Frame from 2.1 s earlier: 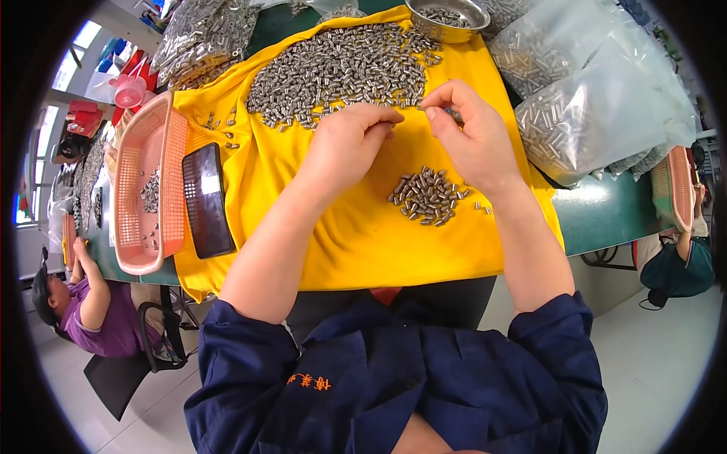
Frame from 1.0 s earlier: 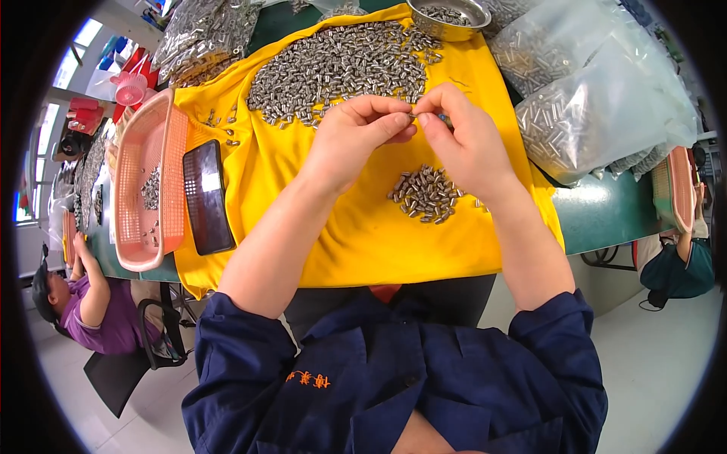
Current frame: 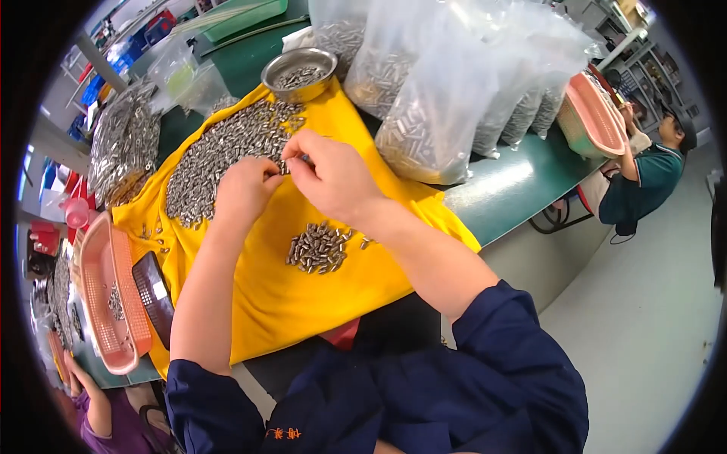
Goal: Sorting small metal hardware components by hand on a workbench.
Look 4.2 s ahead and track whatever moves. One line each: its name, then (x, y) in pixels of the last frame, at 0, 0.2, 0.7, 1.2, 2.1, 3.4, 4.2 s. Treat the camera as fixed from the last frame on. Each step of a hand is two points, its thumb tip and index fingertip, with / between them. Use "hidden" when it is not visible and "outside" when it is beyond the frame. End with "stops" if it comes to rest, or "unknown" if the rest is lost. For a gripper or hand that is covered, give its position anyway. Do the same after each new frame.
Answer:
thin metal pin tool: (286, 173) (300, 152) (293, 174) (298, 179) (296, 176) (310, 147) (303, 158)
left hand: (282, 178)/(278, 174) (286, 167)/(285, 160) (278, 184)/(282, 170) (290, 186)/(295, 176) (279, 186)/(278, 173) (277, 187)/(278, 180) (259, 189)/(259, 186)
right hand: (296, 160)/(295, 154) (307, 153)/(305, 146) (299, 174)/(297, 170) (303, 177)/(300, 172) (304, 173)/(302, 169) (314, 151)/(312, 146) (308, 158)/(306, 153)

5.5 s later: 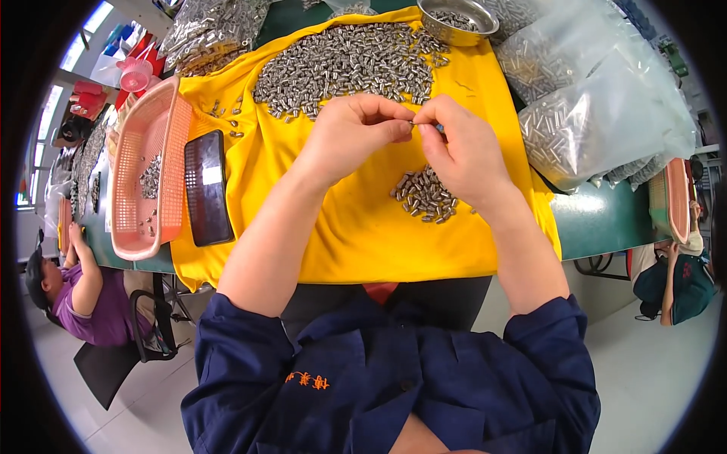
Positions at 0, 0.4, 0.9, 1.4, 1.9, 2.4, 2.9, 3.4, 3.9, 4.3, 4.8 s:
thin metal pin tool: (417, 124) (425, 111) (419, 117) (419, 122) (436, 109) (423, 120) (418, 122) (453, 92) (439, 101) (421, 122) (419, 127)
small silver metal piece: hidden hidden hidden hidden (388, 106) (415, 121) (412, 122) hidden hidden hidden hidden
left hand: (403, 126)/(409, 118) (391, 121)/(399, 112) (392, 111)/(399, 102) (404, 121)/(406, 115) (383, 105)/(386, 101) (403, 121)/(407, 112) (398, 118)/(399, 109) (396, 126)/(405, 110) (376, 128)/(377, 121) (405, 126)/(409, 116) (407, 130)/(411, 123)
right hand: (426, 127)/(426, 123) (434, 115)/(431, 109) (427, 117)/(425, 113) (429, 126)/(429, 119) (443, 112)/(441, 109) (430, 121)/(429, 117) (434, 119)/(433, 114) (462, 97)/(460, 91) (447, 106)/(445, 98) (432, 120)/(430, 115) (430, 129)/(429, 126)

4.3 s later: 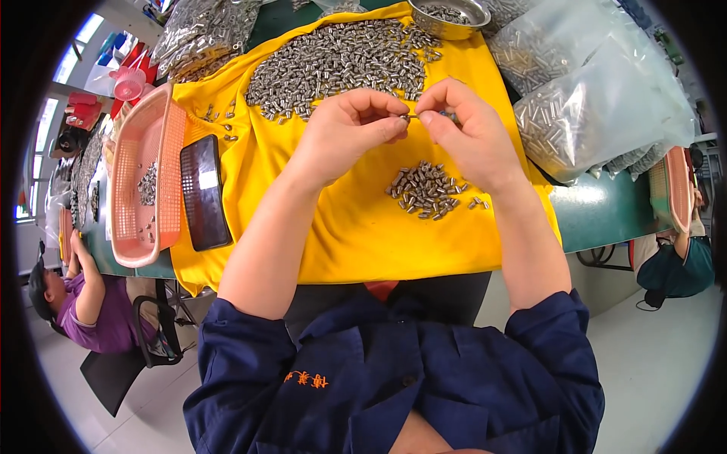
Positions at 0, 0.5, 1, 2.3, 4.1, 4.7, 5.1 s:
thin metal pin tool: (415, 117) (413, 122) (433, 102) (447, 91) (508, 102) (481, 112) (435, 55)
left hand: (399, 122)/(403, 111) (401, 126)/(405, 118) (385, 125)/(386, 116) (401, 129)/(406, 119) (402, 88)/(406, 84) (407, 111)/(411, 105) (391, 114)/(397, 107)
right hand: (427, 115)/(424, 110) (424, 124)/(423, 121) (443, 103)/(441, 98) (450, 96)/(447, 90) (508, 103)/(510, 96) (483, 115)/(486, 110) (446, 64)/(445, 57)

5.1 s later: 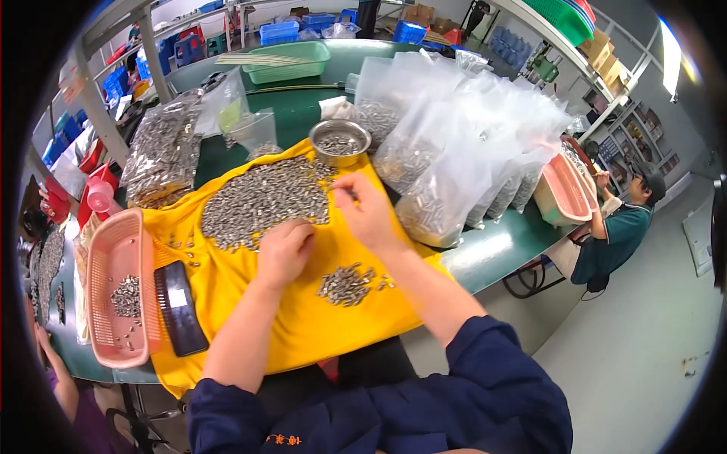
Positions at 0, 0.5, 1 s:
thin metal pin tool: (331, 188) (319, 216) (323, 187)
left hand: (309, 238)/(312, 232) (297, 240)/(300, 234) (291, 209)/(296, 204)
right hand: (339, 193)/(338, 188) (328, 215)/(326, 210) (333, 192)/(329, 187)

